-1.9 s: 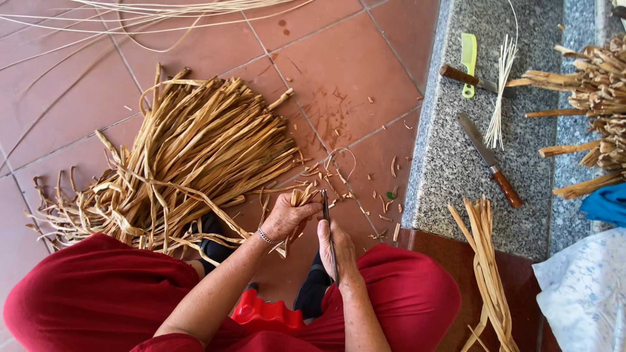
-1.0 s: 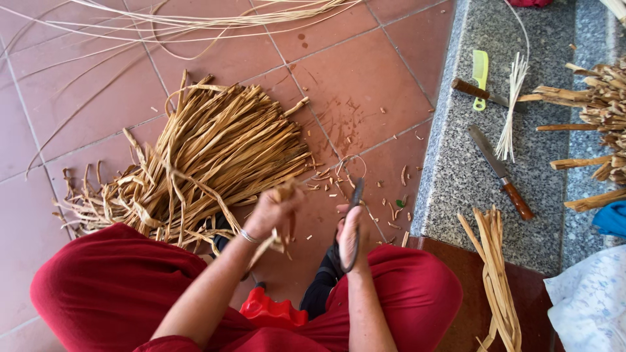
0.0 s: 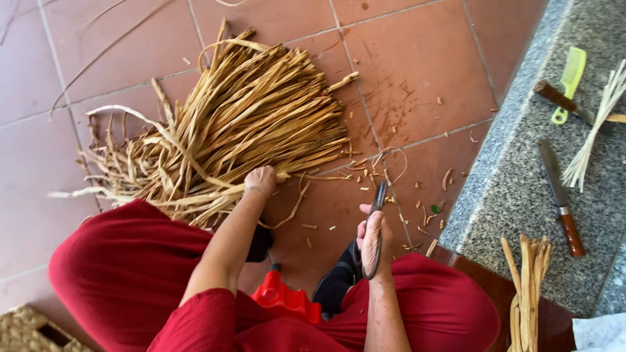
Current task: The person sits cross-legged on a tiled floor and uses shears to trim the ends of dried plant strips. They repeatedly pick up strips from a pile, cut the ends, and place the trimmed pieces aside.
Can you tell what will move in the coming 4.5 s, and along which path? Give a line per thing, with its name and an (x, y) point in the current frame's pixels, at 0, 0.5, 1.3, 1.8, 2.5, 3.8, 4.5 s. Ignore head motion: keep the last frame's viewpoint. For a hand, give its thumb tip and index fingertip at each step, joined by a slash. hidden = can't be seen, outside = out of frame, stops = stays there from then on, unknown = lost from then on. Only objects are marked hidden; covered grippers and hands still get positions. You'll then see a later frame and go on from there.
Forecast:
dark metal shears: (375, 225) (354, 210) (335, 216) (323, 223) (336, 245) (336, 255) (336, 251)
small bunch of dried plant strips: (240, 188) (275, 201) (299, 214) (291, 214) (297, 224) (296, 230) (296, 231)
left hand: (270, 176)/(270, 175) (296, 208)/(294, 199) (307, 229)/(298, 230) (324, 190)/(325, 184) (327, 209)/(329, 210) (323, 215)/(323, 213) (324, 218)/(327, 218)
right hand: (379, 213)/(361, 209) (351, 196)/(347, 198) (322, 209)/(321, 200) (305, 219)/(312, 211) (329, 244)/(331, 217) (329, 246)/(325, 232) (333, 247)/(327, 234)

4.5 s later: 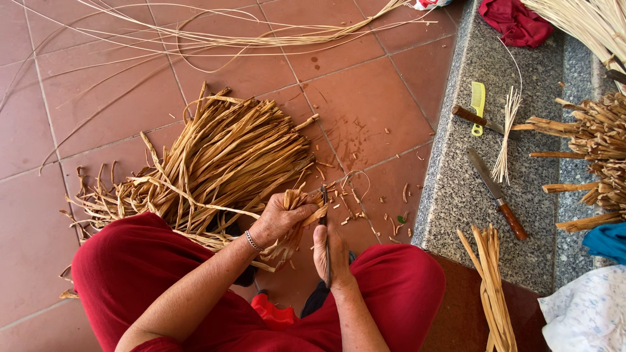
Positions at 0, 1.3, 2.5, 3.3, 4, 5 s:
dark metal shears: (326, 233) (354, 237) (338, 233) (355, 236) (356, 245) (338, 242)
small bunch of dried plant strips: (288, 221) (275, 190) (297, 214) (273, 212) (287, 198) (301, 222)
left hand: (311, 206)/(314, 206) (300, 172)/(300, 169) (331, 200)/(328, 205) (300, 190)/(300, 192) (310, 182)/(302, 179) (330, 214)/(333, 205)
right hand: (322, 226)/(316, 222) (370, 223)/(343, 224) (333, 224)/(332, 233) (365, 222)/(343, 220) (370, 231)/(345, 229) (331, 232)/(334, 234)

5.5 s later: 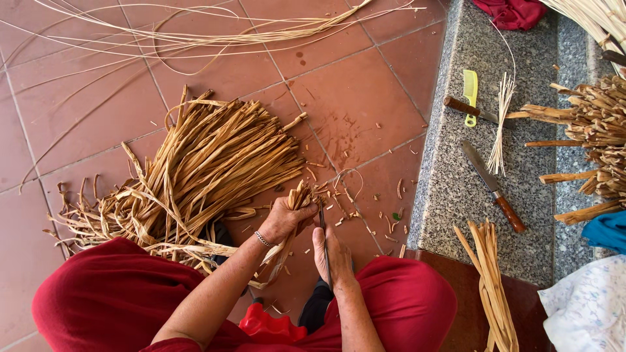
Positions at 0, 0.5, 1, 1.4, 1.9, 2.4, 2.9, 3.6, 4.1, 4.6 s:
dark metal shears: (325, 239) (323, 239) (320, 240) (324, 238) (321, 240) (362, 239) (357, 245) (358, 249) (345, 241) (360, 236)
small bunch of dried plant strips: (288, 223) (285, 222) (285, 224) (287, 229) (281, 230) (251, 220) (259, 237) (272, 228) (289, 227) (297, 164)
left hand: (315, 207)/(312, 215) (312, 203)/(310, 207) (311, 207)/(309, 213) (312, 214)/(314, 216) (309, 215)/(304, 223) (276, 193)/(273, 192) (285, 219)/(280, 218) (304, 210)/(305, 206) (318, 206)/(316, 208) (350, 132)/(349, 128)
right hand: (318, 228)/(320, 227) (318, 229)/(318, 229) (314, 231)/(320, 240) (318, 230)/(320, 236) (319, 230)/(316, 232) (386, 225)/(354, 222) (373, 229)/(349, 226) (375, 235)/(350, 231) (348, 226)/(333, 226) (353, 222)/(348, 217)

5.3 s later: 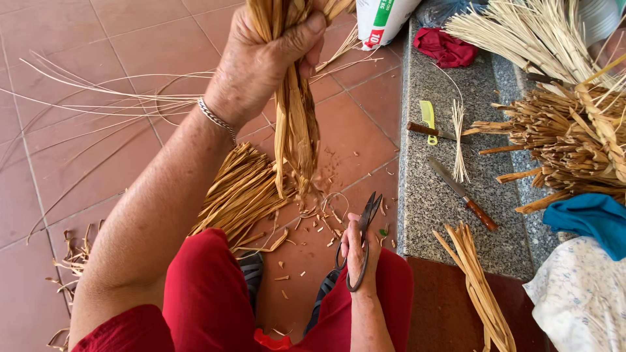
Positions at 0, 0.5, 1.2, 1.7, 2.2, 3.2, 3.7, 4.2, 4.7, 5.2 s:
dark metal shears: (361, 235) (355, 233) (330, 236) (359, 238) (370, 223) (433, 293) (448, 310) stops
small bunch of dried plant strips: (291, 93) (290, 91) (204, 134) (163, 142) (281, 209) (279, 161) (331, 148) (296, 121) (249, 210) (287, 232)
left hand: (318, 18)/(320, 33) outside/(318, 28) (115, 40)/(138, 74) (76, 66)/(95, 61) (315, 200)/(320, 184) (294, 133)/(295, 137) (364, 112)/(356, 85) (293, 39)/(290, 53) (116, 217)/(139, 215) (245, 268)/(220, 208)
right hand: (354, 221)/(347, 217) (340, 226)/(345, 219) (328, 208)/(320, 214) (347, 219)/(360, 216) (349, 217)/(366, 205) (419, 291)/(440, 273) (394, 257)/(428, 233) (316, 203)/(312, 193) (308, 188)/(308, 188) (261, 240)/(269, 242)

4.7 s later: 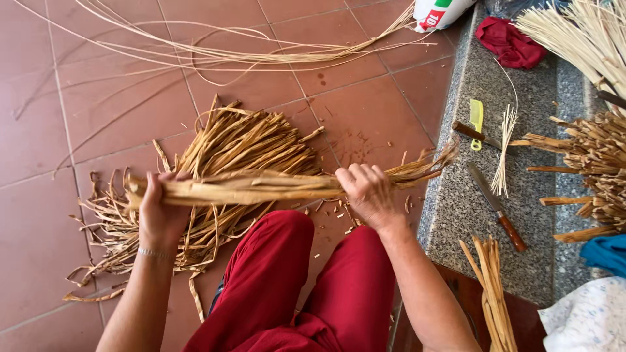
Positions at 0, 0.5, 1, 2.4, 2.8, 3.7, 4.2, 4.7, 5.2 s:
dark metal shears: (456, 319) (456, 319) (456, 319) (451, 321) (446, 303) (342, 234) (351, 241) (358, 242) (359, 249)
small bunch of dried plant strips: (279, 187) (315, 216) (298, 219) (288, 218) (284, 219) (277, 219) (276, 224) (282, 213) (277, 215)
left hand: (148, 171)/(169, 173) (268, 245)/(252, 180) (319, 237)/(321, 226) (319, 221)/(312, 219) (319, 220)/(308, 220) (314, 216)/(309, 212) (310, 220)/(306, 209) (288, 227)/(294, 210) (283, 224)/(288, 215)
right hand: (342, 174)/(343, 175) (287, 219)/(295, 223) (365, 248)/(388, 225) (436, 326)/(457, 316) (443, 305)/(449, 296) (318, 244)/(349, 208) (345, 235)/(342, 220) (362, 237)/(347, 221) (370, 239)/(346, 229)

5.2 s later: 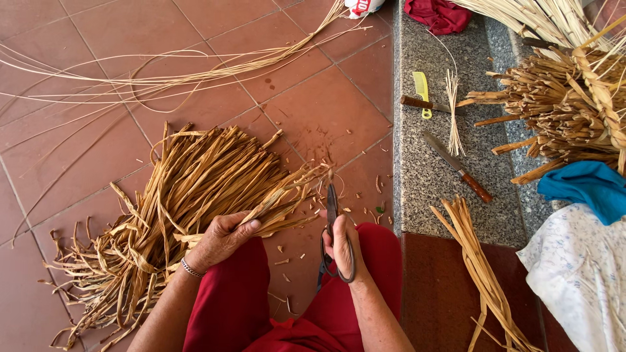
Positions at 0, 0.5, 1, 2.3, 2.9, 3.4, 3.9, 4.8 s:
dark metal shears: (334, 229) (333, 225) (351, 229) (311, 241) (294, 238) (295, 240) (310, 231) (301, 240)
small bunch of dried plant strips: (249, 217) (250, 226) (224, 203) (209, 189) (224, 197) (228, 197) (234, 202) (248, 218)
left hand: (256, 225)/(261, 215) (251, 240)/(259, 230) (223, 213)/(234, 214) (219, 198)/(216, 210) (231, 201)/(229, 216) (235, 202)/(229, 218) (236, 208)/(234, 223) (255, 222)/(265, 223)
right hand: (343, 217)/(321, 215) (348, 215)/(318, 208) (371, 218)/(343, 206) (317, 230)/(295, 222) (289, 232)/(280, 216) (286, 239)/(286, 212) (307, 222)/(298, 213) (292, 229)/(288, 224)

